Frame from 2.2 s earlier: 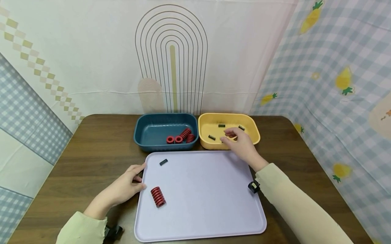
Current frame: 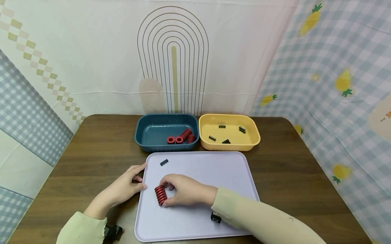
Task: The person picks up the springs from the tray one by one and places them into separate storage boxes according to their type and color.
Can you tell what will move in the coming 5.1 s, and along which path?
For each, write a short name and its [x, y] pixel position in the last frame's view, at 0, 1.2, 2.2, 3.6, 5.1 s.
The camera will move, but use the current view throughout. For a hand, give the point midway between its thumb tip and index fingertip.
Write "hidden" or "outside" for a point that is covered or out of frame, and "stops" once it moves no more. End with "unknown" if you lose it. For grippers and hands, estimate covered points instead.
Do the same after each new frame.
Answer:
large red spring: [161, 195] [179, 135] [178, 136] [180, 128] [180, 128]
right hand: [163, 196] [179, 136] [178, 135] [166, 151] [165, 167]

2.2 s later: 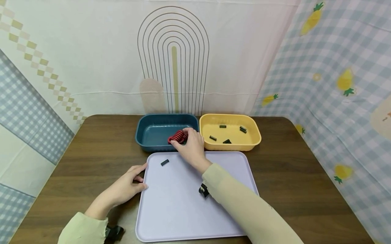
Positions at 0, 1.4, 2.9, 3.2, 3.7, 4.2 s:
large red spring: [179, 136] [180, 128] stops
small black spring: [165, 163] [165, 163] [164, 165] [165, 166] [193, 159] [231, 136]
right hand: [179, 135] [166, 151] [166, 167] [167, 167] [195, 160] [232, 138]

